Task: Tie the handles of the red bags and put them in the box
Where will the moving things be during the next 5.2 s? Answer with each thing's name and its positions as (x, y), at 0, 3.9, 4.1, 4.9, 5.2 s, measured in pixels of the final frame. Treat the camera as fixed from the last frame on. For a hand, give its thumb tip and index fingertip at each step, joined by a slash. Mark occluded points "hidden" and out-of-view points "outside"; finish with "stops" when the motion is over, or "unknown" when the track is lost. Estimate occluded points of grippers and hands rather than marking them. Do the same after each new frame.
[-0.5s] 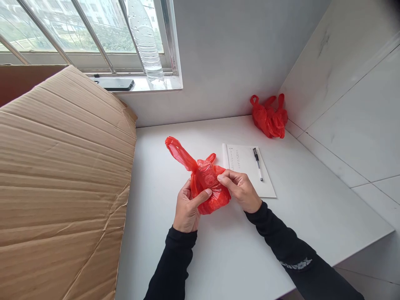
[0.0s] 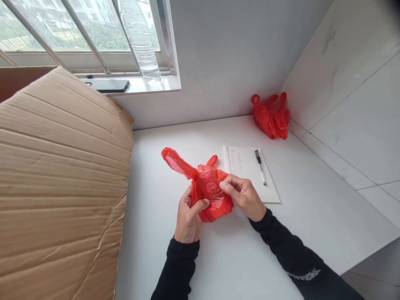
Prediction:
red plastic bag: (264, 118) (260, 100) (249, 101) (163, 88) (157, 78)
right hand: (221, 185)/(224, 195) (271, 86)/(267, 91) (270, 72)/(260, 88) (196, 111)/(196, 123) (194, 98)/(192, 116)

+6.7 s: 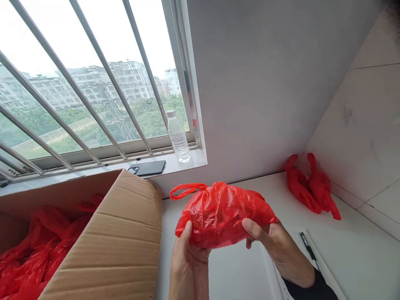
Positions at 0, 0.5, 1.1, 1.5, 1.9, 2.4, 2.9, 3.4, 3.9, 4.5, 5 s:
red plastic bag: (223, 215) (228, 214) (233, 215) (231, 219) (234, 218) (236, 216) (232, 214) (231, 216) (227, 217) (217, 219) (220, 233)
left hand: (191, 220)/(194, 208) (207, 220)/(202, 205) (214, 220)/(207, 202) (211, 218)/(206, 204) (210, 221)/(211, 205) (219, 230)/(210, 203) (232, 230)/(210, 201) (224, 225)/(205, 200) (221, 224)/(204, 203) (202, 220)/(216, 212) (198, 229)/(205, 220)
right hand: (242, 219)/(241, 228) (246, 217)/(242, 224) (248, 214)/(242, 209) (245, 216)/(240, 217) (250, 211)/(247, 216) (254, 207)/(247, 202) (251, 209)/(242, 207) (250, 211)/(241, 212) (246, 219)/(238, 213) (234, 261)/(209, 238) (248, 215)/(242, 197)

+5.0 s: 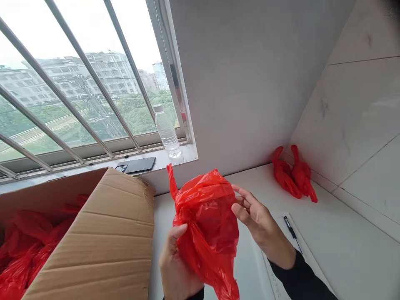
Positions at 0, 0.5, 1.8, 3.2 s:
red plastic bag: (208, 223) (217, 218) (217, 209) (214, 215)
left hand: (187, 221)/(194, 212) (214, 216)/(210, 203) (223, 228)/(221, 220) (219, 235)/(208, 204)
right hand: (234, 204)/(229, 188) (238, 201)/(237, 207) (242, 199)/(236, 194) (232, 209)/(229, 197)

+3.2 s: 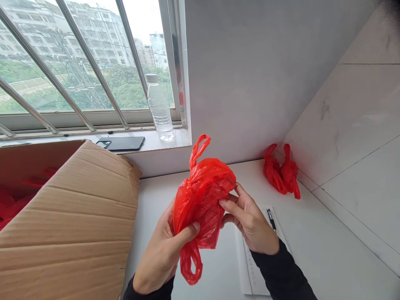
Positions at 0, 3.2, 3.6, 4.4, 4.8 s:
red plastic bag: (201, 203) outside hidden hidden hidden
red plastic bag: (273, 172) (273, 172) (273, 172) (277, 176) (264, 293)
left hand: (205, 223)/(197, 191) outside unknown

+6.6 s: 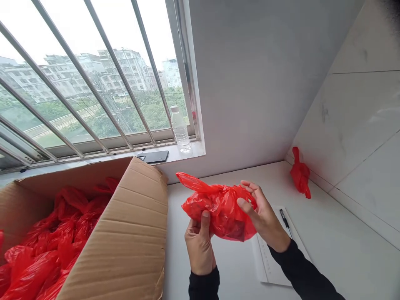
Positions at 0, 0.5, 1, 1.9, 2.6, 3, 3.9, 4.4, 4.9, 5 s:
red plastic bag: (221, 211) (217, 194) (217, 194) (225, 199) (228, 199) (227, 199) (235, 191) (222, 188) (224, 193) (225, 193)
left hand: (205, 212)/(204, 204) (203, 198)/(206, 196) (210, 202)/(210, 193) (216, 201)/(211, 191) (216, 198)/(213, 187) (215, 198)/(215, 191) (221, 197)/(218, 192) (213, 194)/(226, 191) (220, 196)/(224, 190) (221, 197)/(223, 191)
right hand: (240, 198)/(242, 185) (232, 193)/(233, 179) (235, 195)/(235, 180) (236, 191)/(229, 191) (238, 191)/(233, 193) (233, 197)/(229, 190) (242, 189)/(240, 189) (234, 215)/(225, 195) (237, 194)/(233, 184) (238, 193)/(234, 184)

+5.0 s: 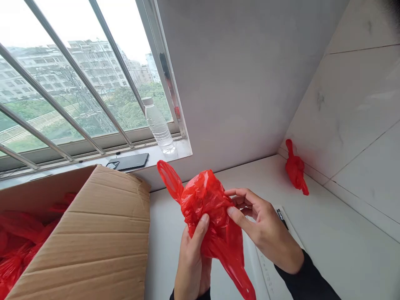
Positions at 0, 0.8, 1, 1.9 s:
left hand: (207, 214)/(211, 203) (210, 222)/(201, 210) (214, 224)/(206, 213) (213, 225)/(209, 214)
right hand: (229, 207)/(223, 194) (226, 221)/(220, 201) (224, 220)/(221, 201) (225, 216)/(223, 191)

